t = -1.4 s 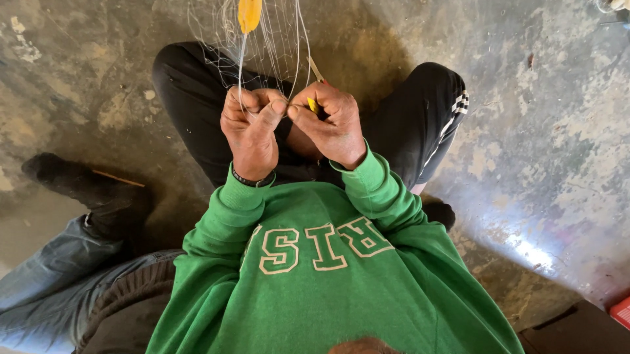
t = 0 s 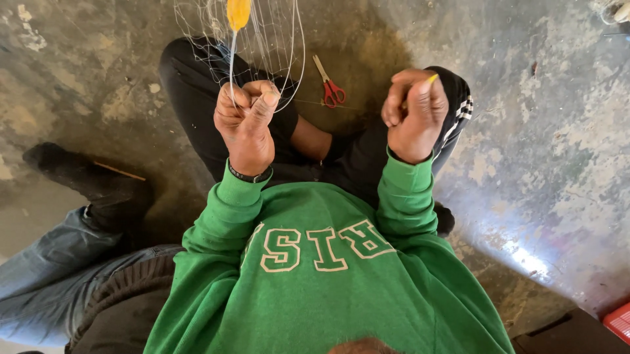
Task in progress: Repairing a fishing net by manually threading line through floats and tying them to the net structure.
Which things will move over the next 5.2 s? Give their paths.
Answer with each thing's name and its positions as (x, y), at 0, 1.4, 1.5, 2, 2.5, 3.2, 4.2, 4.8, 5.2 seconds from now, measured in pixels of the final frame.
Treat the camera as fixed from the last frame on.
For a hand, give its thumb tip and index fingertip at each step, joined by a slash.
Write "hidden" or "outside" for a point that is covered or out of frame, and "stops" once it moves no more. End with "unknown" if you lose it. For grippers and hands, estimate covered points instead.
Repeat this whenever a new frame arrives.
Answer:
yellow netting needle: (431, 80) (356, 88) (324, 96) (300, 101) (359, 98) (334, 146) hidden (287, 116) (354, 104)
fishing net with white cord and yellow float: (251, 47) (265, 47) (267, 49) (268, 50) (261, 51) (270, 49) (276, 52) (288, 52) (280, 55)
left hand: (273, 94)/(244, 115) (285, 99)/(259, 116) (288, 103)/(261, 120) (289, 108)/(263, 125) (279, 98)/(249, 113) (284, 95)/(257, 110) (289, 99)/(259, 118) (295, 115)/(274, 124) (282, 103)/(254, 116)
right hand: (429, 84)/(400, 80) (361, 89)/(358, 97) (331, 95)/(327, 92) (300, 105)/(306, 95) (349, 82)/(351, 82) (331, 151)/(318, 137) (340, 135)/(333, 132) (297, 114)/(292, 104) (353, 102)/(348, 94)

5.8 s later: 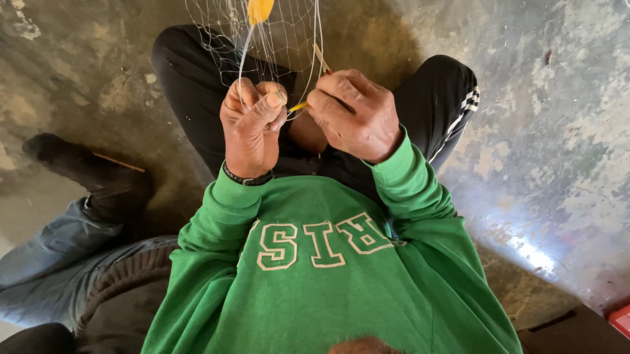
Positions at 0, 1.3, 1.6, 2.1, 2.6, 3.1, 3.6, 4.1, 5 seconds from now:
yellow netting needle: (299, 106) (342, 167) (315, 197) (302, 110) (308, 115) (535, 217) (339, 105) (330, 116) (468, 123)
fishing net with white cord and yellow float: (271, 47) (275, 44) (269, 41) (285, 50) (300, 49) (279, 47) (291, 47) (292, 49) (281, 54)
left hand: (280, 95)/(253, 112) (278, 101)/(256, 96) (296, 114)/(262, 79) (266, 117)/(285, 96) (282, 109)/(293, 105) (275, 101)/(272, 90) (279, 105)/(273, 96) (252, 98)/(261, 89) (249, 104)/(262, 101)
right hand: (310, 103)/(309, 102) (328, 175)/(313, 165) (314, 214)/(281, 185) (312, 108)/(308, 107) (301, 122)/(300, 141) (624, 252)/(575, 248) (350, 86)/(341, 94) (341, 101)/(329, 106) (458, 121)/(447, 121)

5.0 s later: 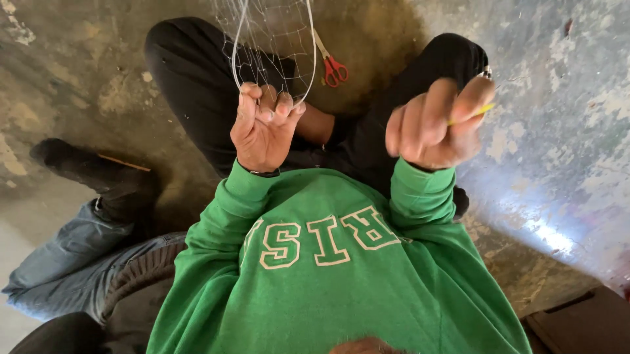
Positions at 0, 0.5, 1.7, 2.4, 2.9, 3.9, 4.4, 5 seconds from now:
yellow netting needle: (472, 114) (306, 101) (405, 89) (295, 105) (284, 108) (436, 126) (348, 52) (307, 150)
fishing net with white cord and yellow float: (272, 45) (279, 49) (283, 44) (291, 41) (295, 41) (284, 46) (281, 52) (284, 53)
left hand: (242, 100)/(254, 96) (260, 113)/(271, 116) (264, 101)/(249, 69) (263, 119)/(265, 109) (273, 122)/(275, 118) (278, 109)/(270, 104) (287, 113)/(270, 106) (295, 118)/(272, 119)
right hand: (462, 112)/(449, 113) (322, 102)/(310, 98) (401, 96)/(400, 84) (301, 108)/(294, 107) (289, 105)/(287, 108) (431, 120)/(427, 122) (316, 73)/(313, 79) (283, 168)/(273, 156)

